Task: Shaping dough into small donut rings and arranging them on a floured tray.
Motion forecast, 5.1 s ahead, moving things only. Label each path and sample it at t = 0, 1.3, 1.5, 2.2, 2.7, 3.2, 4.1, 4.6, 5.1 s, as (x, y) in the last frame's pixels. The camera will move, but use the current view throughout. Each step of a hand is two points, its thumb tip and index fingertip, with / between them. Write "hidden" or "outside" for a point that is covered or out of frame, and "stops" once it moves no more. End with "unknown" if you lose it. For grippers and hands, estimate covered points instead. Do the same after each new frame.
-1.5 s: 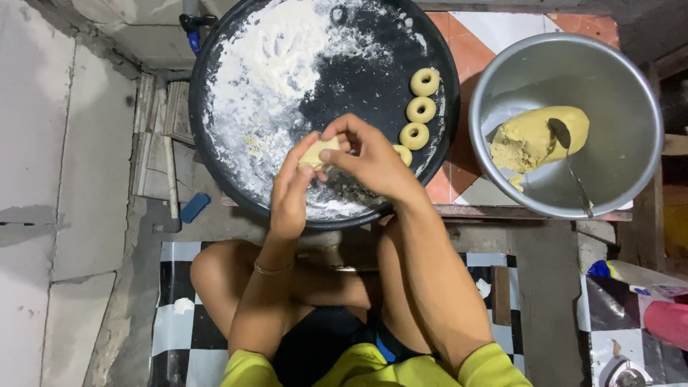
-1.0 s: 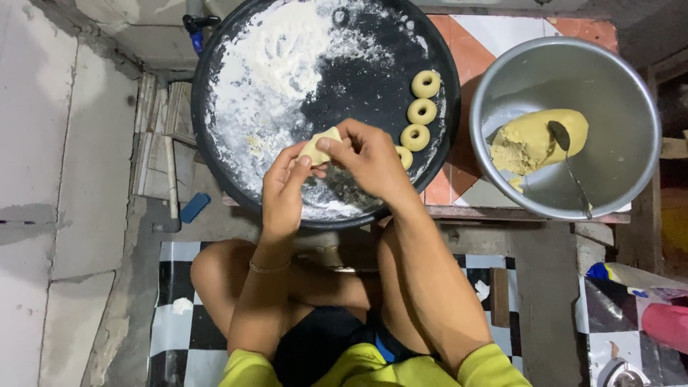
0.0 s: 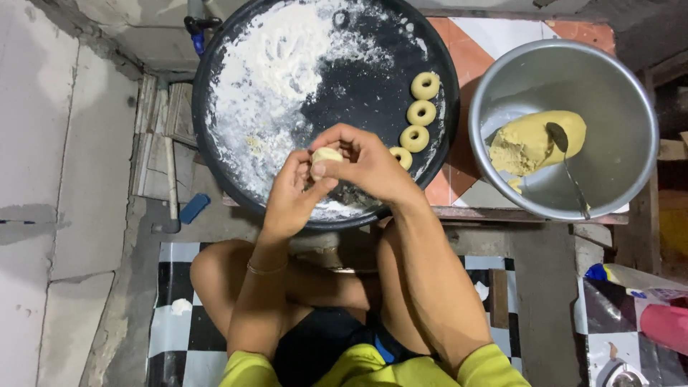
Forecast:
small piece of pale yellow dough: (326, 159) (328, 182) (331, 189) (338, 180) (334, 194) (340, 170) (314, 166) (319, 161) (319, 156)
left hand: (337, 179)/(323, 157) (332, 176)/(337, 188) (331, 179)/(338, 189) (331, 187)/(337, 179) (342, 202)/(298, 138) (350, 189)/(346, 189) (310, 168)/(312, 156) (317, 171)/(318, 147) (320, 172)/(312, 145)
right hand: (314, 174)/(313, 147) (330, 126)/(331, 167) (315, 142)/(339, 179) (343, 115)/(336, 163) (317, 137)/(307, 192) (344, 125)/(335, 160) (317, 163)/(306, 149) (319, 174)/(320, 144) (323, 163)/(323, 146)

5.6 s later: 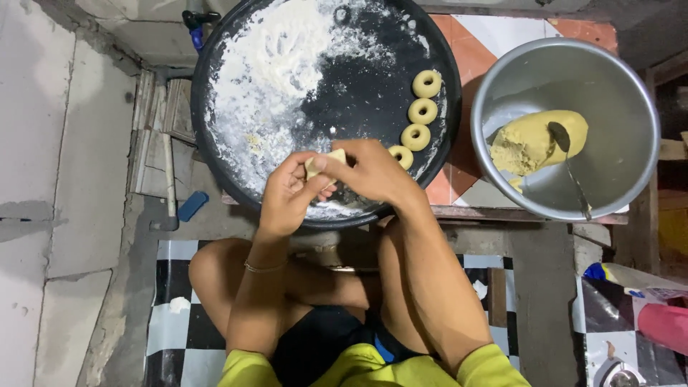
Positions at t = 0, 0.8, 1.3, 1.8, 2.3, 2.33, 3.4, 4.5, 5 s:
small piece of pale yellow dough: (325, 161) (324, 153) (325, 162) (334, 180) (339, 172) (339, 169) hidden (352, 233) (358, 245)
left hand: (324, 178)/(322, 158) (326, 177)/(315, 140) (320, 175)/(318, 151) (320, 187)/(332, 173) (351, 189)/(338, 158) (351, 187)/(336, 157) (321, 174)/(329, 161) (302, 191)/(348, 161) (287, 197)/(345, 168)
right hand: (320, 161)/(340, 180) (324, 149)/(337, 161) (338, 127)/(314, 151) (325, 138)/(305, 169) (340, 125)/(318, 155) (339, 123)/(317, 152) (332, 203)/(302, 160) (395, 207)/(345, 194) (348, 235)/(335, 232)

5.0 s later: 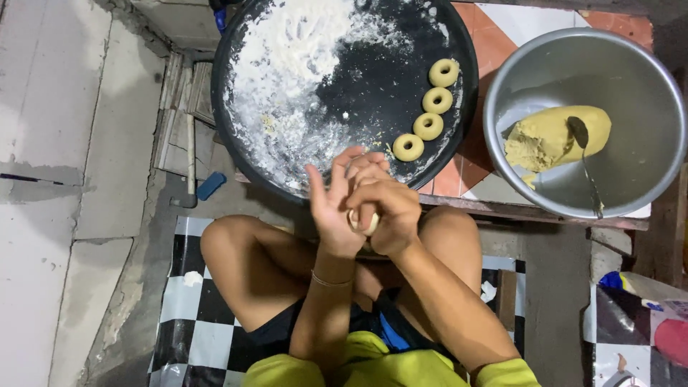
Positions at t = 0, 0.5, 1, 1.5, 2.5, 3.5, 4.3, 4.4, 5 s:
small piece of pale yellow dough: (364, 221) (351, 216) (338, 210) (345, 222) hidden (349, 222) hidden hidden hidden
left hand: (299, 170)/(358, 147) (304, 196)/(342, 183) (302, 190)/(346, 193) (296, 197)/(345, 172) (290, 188)/(333, 156) (316, 210)/(361, 188) (311, 192)/(341, 191) (285, 200)/(326, 185) (322, 209)/(315, 202)
right hand: (355, 207)/(343, 207) (365, 243)/(323, 224) (353, 204)/(307, 172) (348, 172)/(336, 156) (357, 240)/(317, 226) (343, 173)/(348, 142) (351, 247)/(306, 196) (358, 250)/(306, 204) (297, 207)/(307, 198)

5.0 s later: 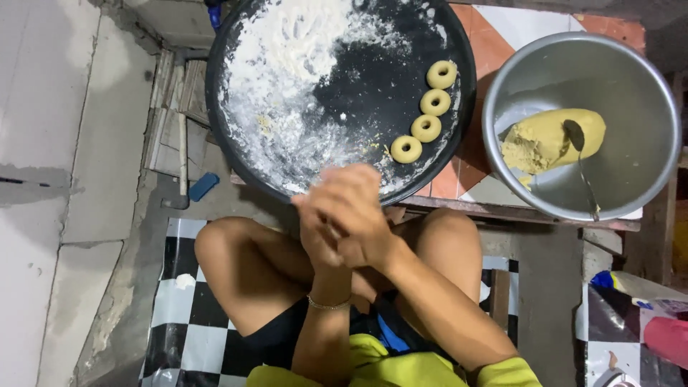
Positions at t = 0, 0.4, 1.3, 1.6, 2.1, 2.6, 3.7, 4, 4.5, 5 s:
small piece of pale yellow dough: hidden (348, 238) hidden hidden hidden (338, 210) (338, 225) (340, 227) (345, 231) (350, 235)
left hand: (320, 213)/(313, 206) (297, 196)/(349, 159) (343, 207)/(360, 184) (349, 210)/(316, 183) (316, 197)/(345, 161) (338, 197)/(328, 190) (314, 186)/(328, 197) (320, 199)/(326, 176) (315, 199)/(345, 210) (300, 203)/(356, 171)
right hand: (295, 213)/(305, 203) (376, 211)/(326, 218) (338, 217)/(318, 156) (343, 244)/(305, 194) (357, 208)/(324, 176) (410, 236)/(421, 255) (408, 249)/(427, 260) (315, 278)/(315, 241) (333, 188)/(333, 172) (318, 205)/(332, 182)

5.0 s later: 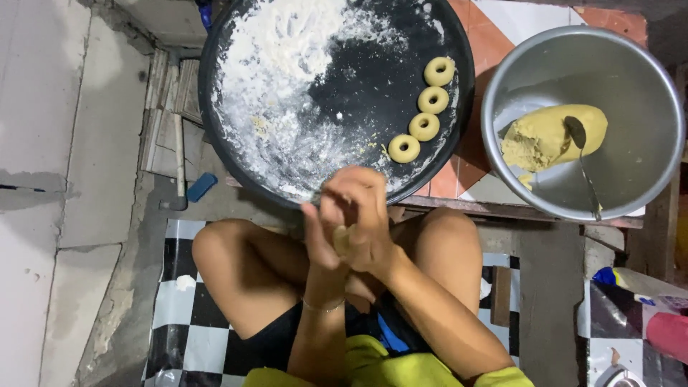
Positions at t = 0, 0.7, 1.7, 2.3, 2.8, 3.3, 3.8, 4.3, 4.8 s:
left hand: (292, 207)/(348, 174) (298, 198)/(345, 170) (312, 203)/(349, 206) (310, 203)/(355, 205) (292, 191)/(347, 171) (281, 210)/(332, 206) (306, 216)/(351, 189) (291, 194)/(342, 175) (269, 212)/(317, 213)
right hand: (309, 210)/(322, 186) (345, 197)/(326, 177) (342, 217)/(325, 174) (331, 201)/(343, 174) (394, 236)/(332, 225) (360, 260)/(316, 217) (341, 194)/(340, 168) (377, 242)/(326, 241) (349, 262)/(303, 216)

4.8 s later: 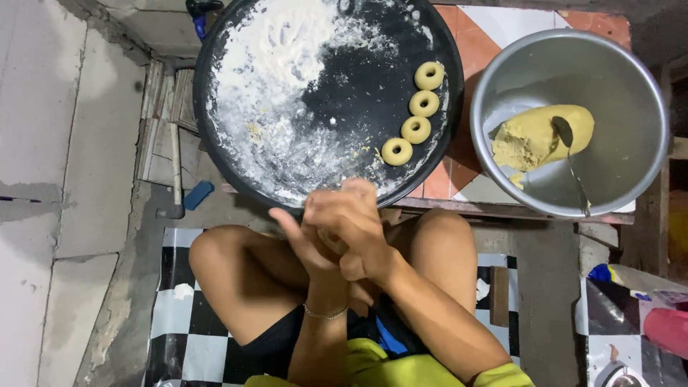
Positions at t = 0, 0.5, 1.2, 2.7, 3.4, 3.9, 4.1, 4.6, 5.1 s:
small piece of pale yellow dough: hidden (347, 237) (348, 236) (355, 205) (326, 172) (333, 180) (318, 186) (334, 177) (358, 188)
left hand: (268, 215)/(316, 215) (305, 214)/(353, 193) (309, 228)/(353, 188) (300, 191)/(362, 156) (287, 143)/(328, 128) (298, 155)/(312, 116) (290, 156)/(332, 162) (306, 184)/(334, 129) (315, 162)/(337, 129)
right hand: (348, 263)/(302, 218) (350, 184)/(343, 158) (353, 191)/(336, 158) (390, 157)/(364, 128) (333, 103)/(331, 77) (343, 147)/(334, 135) (336, 144)/(326, 124) (368, 145)/(331, 110) (419, 151)/(357, 185)

